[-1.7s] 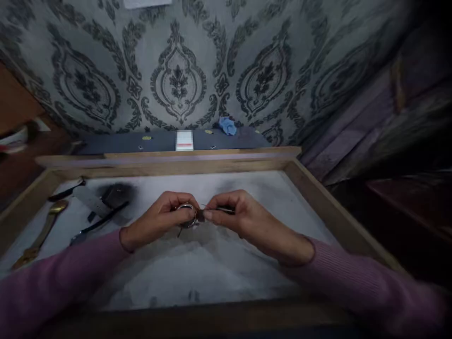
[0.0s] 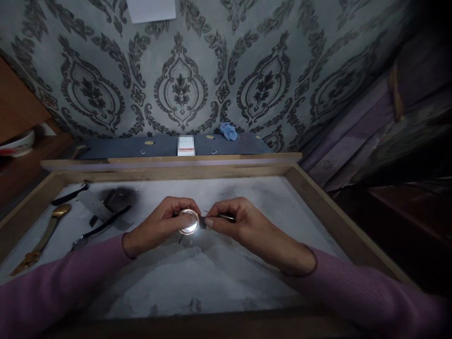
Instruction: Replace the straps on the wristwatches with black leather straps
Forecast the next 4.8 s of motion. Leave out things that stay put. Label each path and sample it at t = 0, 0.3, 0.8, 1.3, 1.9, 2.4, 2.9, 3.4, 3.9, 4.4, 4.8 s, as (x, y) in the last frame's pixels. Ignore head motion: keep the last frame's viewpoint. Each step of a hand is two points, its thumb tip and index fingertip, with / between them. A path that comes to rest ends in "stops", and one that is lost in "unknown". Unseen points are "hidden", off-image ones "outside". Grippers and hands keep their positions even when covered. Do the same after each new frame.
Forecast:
rose-gold round watch case: (188, 221) (188, 222) (188, 221) (188, 222) (189, 223) (189, 221) (188, 221) (193, 242) (186, 230) (186, 225) (192, 221)
long leather strap with beige lining: (211, 220) (211, 220) (210, 221) (211, 224) (213, 222) (213, 223) (212, 224) (216, 215) (218, 211) stops
left hand: (200, 219)/(200, 226) (201, 217)/(200, 226) (201, 217)/(200, 227) (201, 224)/(201, 229) (202, 223)/(202, 229) (201, 227)/(200, 230) (201, 229)/(201, 231) (208, 258)/(208, 256) (201, 238)/(197, 242) (200, 229)/(197, 234) (202, 232)/(201, 228)
right hand: (203, 223)/(206, 231) (203, 222)/(206, 230) (200, 224)/(207, 230) (199, 227)/(207, 234) (199, 223)/(207, 230) (199, 226)/(207, 233) (200, 226)/(208, 235) (207, 211)/(210, 222) (209, 208)/(214, 219) (210, 209)/(204, 211) (212, 207)/(205, 208)

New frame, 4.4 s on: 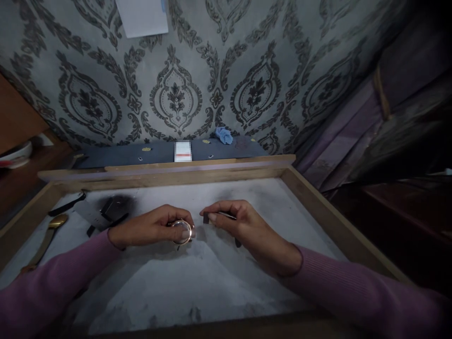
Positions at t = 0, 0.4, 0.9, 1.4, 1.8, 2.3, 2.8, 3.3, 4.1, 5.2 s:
rose-gold round watch case: (182, 232) (189, 227) (192, 222) (191, 220) (191, 220) (191, 221) (191, 220) (191, 217) (192, 219) (187, 222)
left hand: (196, 235)/(194, 240) (198, 238)/(198, 234) (200, 230)/(198, 235) (200, 225)/(202, 229) (200, 225)/(201, 230) (200, 225)/(201, 231) (198, 223)/(199, 229) (198, 220)/(200, 226) (202, 216)/(200, 230) (204, 231)/(196, 238)
right hand: (206, 214)/(201, 216) (207, 213)/(201, 214) (207, 215)/(201, 216) (207, 216)/(200, 219) (207, 217)/(200, 219) (208, 217)/(199, 219) (208, 217)/(198, 216) (206, 214)/(204, 215) (206, 219)/(202, 223) (200, 227)/(196, 231)

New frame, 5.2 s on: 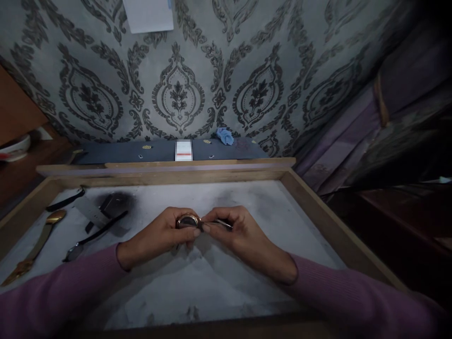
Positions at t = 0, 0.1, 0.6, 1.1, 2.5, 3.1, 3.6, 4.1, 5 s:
rose-gold round watch case: (188, 221) (187, 220) (188, 219) (187, 219) (160, 185) (145, 183) (138, 181) (147, 181) (177, 208)
long leather strap with beige lining: (217, 223) (216, 222) (216, 222) (214, 223) (203, 192) (189, 185) (180, 184) (187, 184) (210, 217)
black watch with grey mesh band: (112, 205) (112, 205) (112, 205) (112, 205) (112, 205) (102, 212) (97, 221) (91, 232) (91, 232)
left hand: (205, 230)/(196, 238) (206, 228)/(195, 235) (206, 224)/(196, 231) (205, 224)/(195, 232) (183, 188)/(170, 203) (169, 184)/(155, 208) (162, 179)/(149, 208) (170, 184)/(154, 201) (195, 213)/(179, 226)
right hand: (200, 227)/(196, 231) (199, 225)/(201, 231) (197, 226)/(208, 232) (197, 224)/(205, 231) unknown

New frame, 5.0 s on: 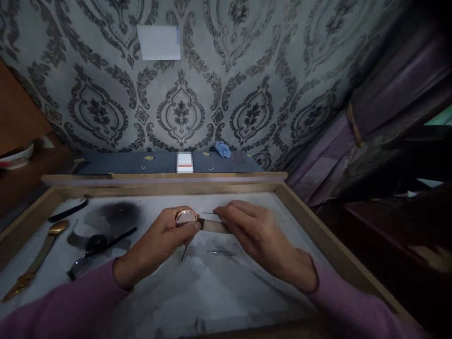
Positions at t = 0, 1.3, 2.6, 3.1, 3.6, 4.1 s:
flat black blade tool: (210, 214) (205, 221) (203, 225) (202, 224) (205, 220) (216, 226)
right hand: (225, 217)/(214, 219) (220, 224)/(208, 225) (221, 228)/(207, 226) (220, 232)/(205, 223) (224, 227)/(209, 221) (204, 229)/(207, 235)

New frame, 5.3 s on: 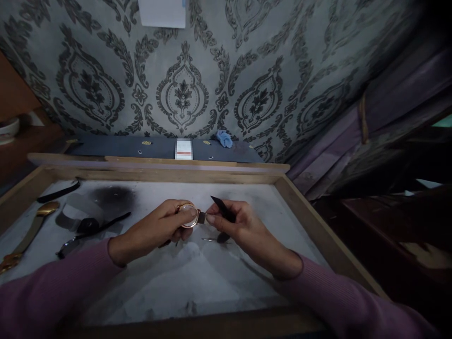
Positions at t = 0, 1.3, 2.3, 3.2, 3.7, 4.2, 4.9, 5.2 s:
rose-gold round watch case: (189, 216) (197, 224) (205, 222) (204, 221) (206, 225) (205, 224) (212, 227) (199, 212)
long leather strap with beige lining: (210, 219) (219, 224) (227, 224) (217, 225) hidden hidden (234, 285) (197, 261)
short leather strap with buckle: (167, 242) (167, 242) (167, 242) (167, 242) (190, 222) (192, 225) (189, 224) (188, 222)
left hand: (203, 211)/(192, 228) (201, 213)/(193, 232) (186, 177)/(193, 194) (179, 174)/(192, 183) (184, 221)/(186, 220) (181, 222)/(183, 221) (185, 210)/(180, 216) (204, 223)/(205, 232)
right hand: (204, 216)/(209, 221) (213, 224)/(217, 227) (227, 211)/(222, 210) (214, 218)/(215, 219) (212, 231)/(215, 225) (214, 231)/(210, 223) (224, 241)/(225, 224) (199, 239)/(212, 229)

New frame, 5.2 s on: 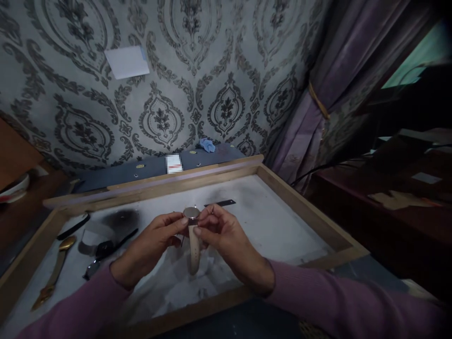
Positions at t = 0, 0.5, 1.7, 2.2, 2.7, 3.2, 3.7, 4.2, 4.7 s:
rose-gold round watch case: (191, 213) (169, 211) (174, 222) (178, 231) (183, 235) (187, 237) stops
long leather strap with beige lining: (194, 249) (152, 244) (153, 251) (153, 257) (157, 259) (159, 261) (160, 262) (160, 263) (156, 263)
short leather strap with buckle: (186, 224) (185, 223) (200, 230) (201, 226) (200, 228) (200, 222) (200, 225) stops
left hand: (193, 218)/(198, 226) (175, 206)/(173, 212) (181, 221)/(177, 225) (186, 228)/(181, 235) (190, 230)/(191, 235) (194, 233)/(193, 237) (196, 236)/(195, 239) (196, 235)/(195, 240) (193, 236)/(194, 244)
right hand: (191, 231)/(201, 222) (197, 214)/(179, 214) (204, 224)/(206, 224) (208, 226)/(211, 227) (208, 230)/(207, 227) (199, 231)/(199, 226) (200, 230)/(202, 230) (196, 229)/(201, 236) (199, 221)/(203, 227)

